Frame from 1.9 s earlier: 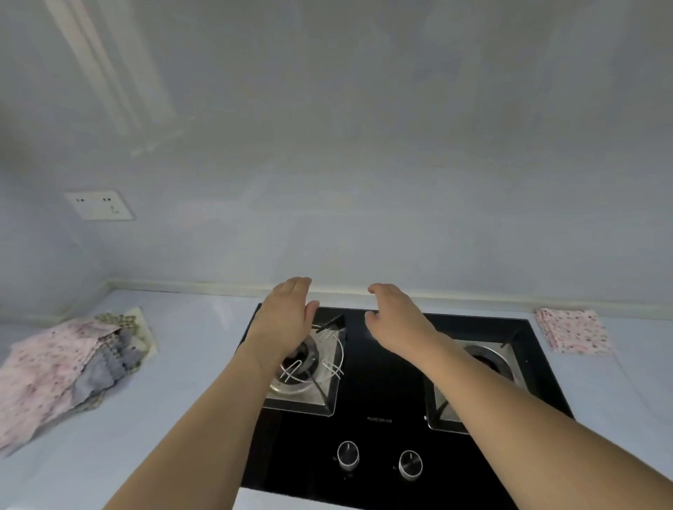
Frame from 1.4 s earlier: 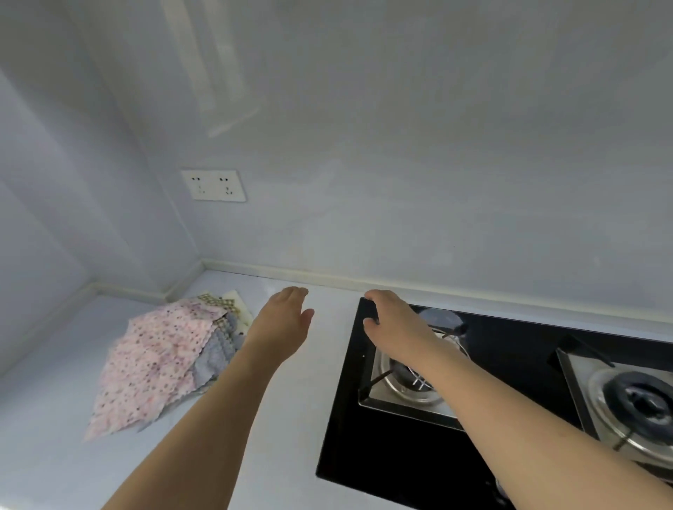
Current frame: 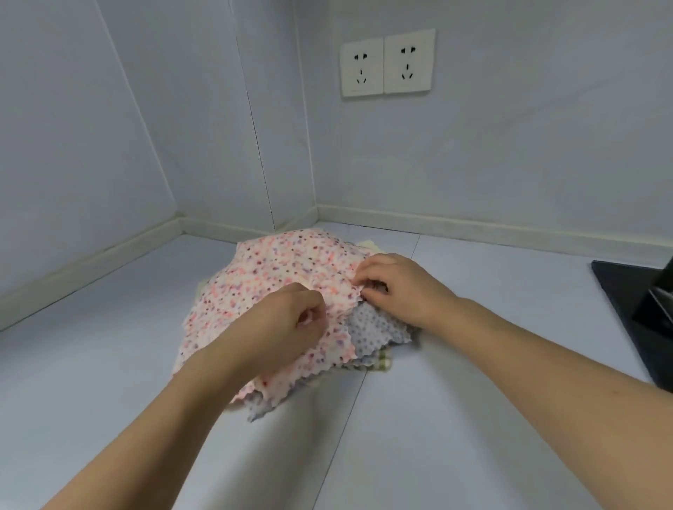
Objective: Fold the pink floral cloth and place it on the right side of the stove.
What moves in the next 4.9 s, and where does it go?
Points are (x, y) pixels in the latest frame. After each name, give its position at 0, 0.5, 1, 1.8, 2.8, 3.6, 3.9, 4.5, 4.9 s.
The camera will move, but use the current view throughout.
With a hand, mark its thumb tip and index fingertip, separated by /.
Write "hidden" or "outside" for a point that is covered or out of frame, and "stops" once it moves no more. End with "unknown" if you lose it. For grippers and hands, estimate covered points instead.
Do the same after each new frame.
pink floral cloth: (282, 286) (293, 308) (316, 280) outside outside outside outside outside outside
left hand: (328, 319)/(323, 323) (298, 274)/(300, 295) (243, 22)/(273, 86) (319, 320)/(334, 340) outside outside outside outside (317, 451)/(385, 496)
right hand: (361, 289)/(351, 282) (345, 248)/(344, 253) (440, 186)/(467, 203) (633, 380)/(613, 377) outside outside outside outside outside

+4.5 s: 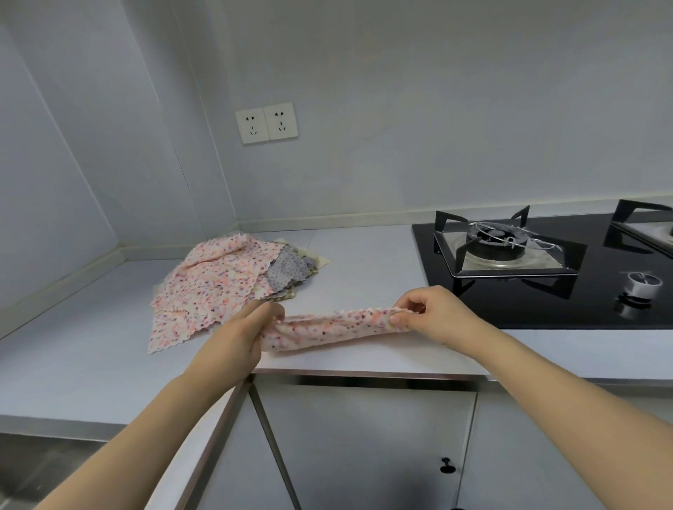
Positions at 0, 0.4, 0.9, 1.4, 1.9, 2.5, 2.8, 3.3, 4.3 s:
pink floral cloth: (334, 328) (340, 310) (343, 304) (350, 325) (337, 324) (334, 320) (331, 319) (332, 324) (361, 316)
left hand: (251, 328)/(282, 317) (244, 280)/(270, 284) (285, 289)/(277, 301) (300, 303)/(280, 320) (300, 299)/(283, 317) (294, 310)/(287, 317) (288, 317)/(293, 309) (264, 354)/(286, 344) (343, 285)/(338, 285)
right hand: (389, 319)/(390, 320) (389, 252)/(385, 261) (389, 265)/(393, 271) (398, 251)/(400, 271) (362, 263)/(370, 256) (325, 310)/(353, 284) (319, 314)/(348, 280) (310, 367)/(316, 370) (393, 297)/(394, 295)

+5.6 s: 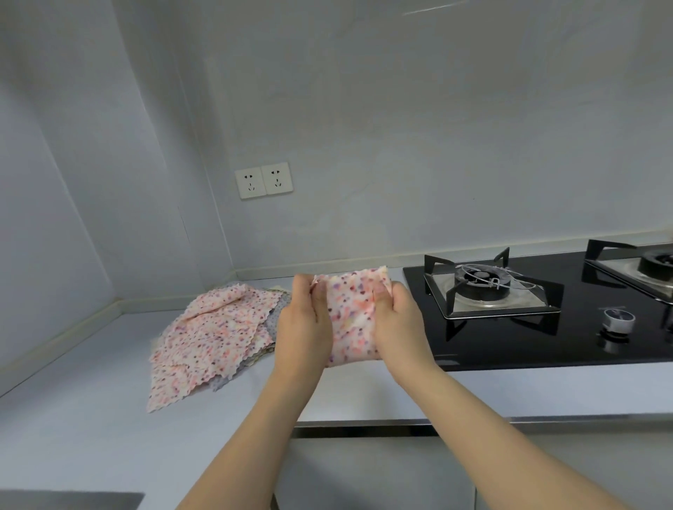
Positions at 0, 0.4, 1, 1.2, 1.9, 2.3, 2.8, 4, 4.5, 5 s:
pink floral cloth: (352, 315) (358, 318) (358, 329) (357, 328) (353, 331) (338, 317) (389, 206) outside outside outside
left hand: (318, 281)/(318, 298) (323, 282)/(326, 303) (326, 302)/(337, 303) (320, 296)/(329, 314) (321, 297)/(326, 317) (315, 291)/(322, 305) (359, 183)/(363, 195) (665, 175)/(670, 178) outside outside
right hand: (383, 279)/(372, 295) (384, 286)/(377, 295) (379, 283)/(387, 311) (381, 285)/(384, 308) (383, 286)/(372, 309) (364, 288)/(359, 307) (420, 185)/(414, 201) outside outside outside

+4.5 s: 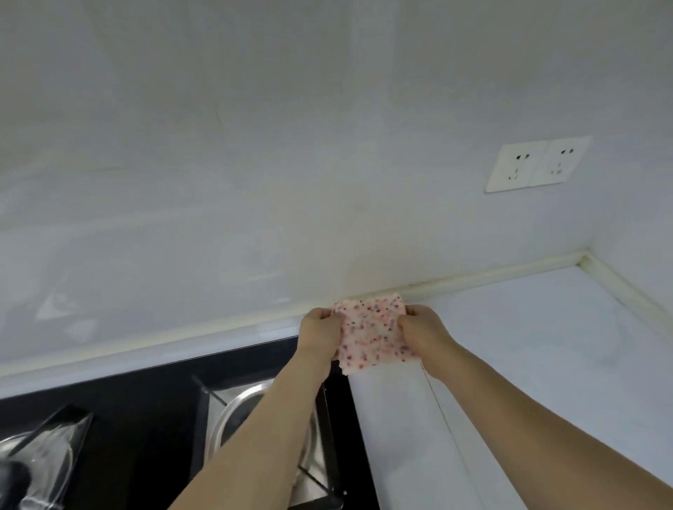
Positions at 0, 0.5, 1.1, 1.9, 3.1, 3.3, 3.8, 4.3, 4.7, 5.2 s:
pink floral cloth: (371, 332) (382, 327) (385, 326) (385, 326) hidden hidden hidden hidden hidden hidden
left hand: (338, 317)/(342, 319) (353, 308)/(356, 312) (250, 350)/(242, 326) outside outside outside outside unknown
right hand: (407, 326)/(386, 317) (412, 311)/(406, 302) (304, 349)/(306, 316) outside outside outside outside unknown

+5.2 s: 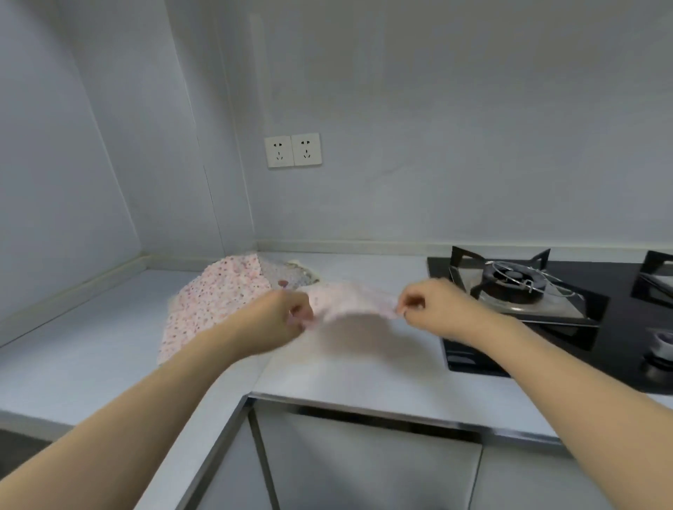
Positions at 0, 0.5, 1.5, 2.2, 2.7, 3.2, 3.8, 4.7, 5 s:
pink floral cloth: (352, 301) (355, 362) (347, 353) (343, 357) (346, 350) stops
left hand: (296, 321)/(293, 324) (302, 384)/(293, 372) (305, 328)/(298, 324) (305, 329)/(299, 332) (307, 332)/(295, 336) (302, 338)/(291, 336) (301, 333)/(297, 336) (303, 336)/(306, 333) (300, 320)/(311, 317)
right hand: (408, 312)/(398, 314) (423, 364)/(418, 365) (398, 314)/(397, 316) (392, 320)/(398, 319) (395, 308)/(388, 306) (393, 311)/(390, 314) (334, 345)/(362, 322) (304, 380)/(339, 334) (357, 328)/(368, 310)

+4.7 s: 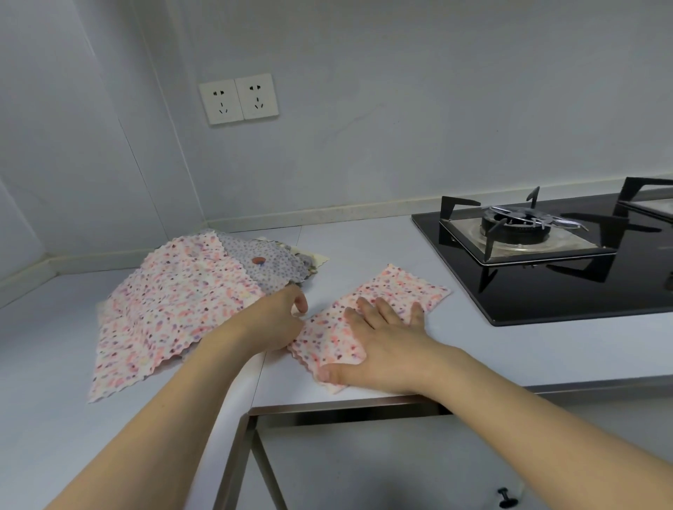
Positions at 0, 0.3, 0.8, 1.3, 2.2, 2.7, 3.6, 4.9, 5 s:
pink floral cloth: (360, 321) (358, 322) (367, 316) (373, 305) (359, 319) (349, 351) (349, 324) (347, 287) (350, 287)
left hand: (302, 316)/(305, 311) (296, 296)/(309, 290) (380, 348)/(350, 295) (380, 313)/(347, 293) (362, 340)/(324, 313) (310, 450)/(311, 371) (314, 290)/(308, 303) (314, 248)/(322, 260) (312, 251)/(317, 267)
right hand: (322, 370)/(346, 306) (370, 294)/(374, 271) (383, 289)/(380, 269) (391, 283)/(386, 265) (392, 277)/(391, 259) (392, 419)/(375, 393) (367, 292)/(384, 301) (370, 255)/(368, 274) (375, 250)/(380, 276)

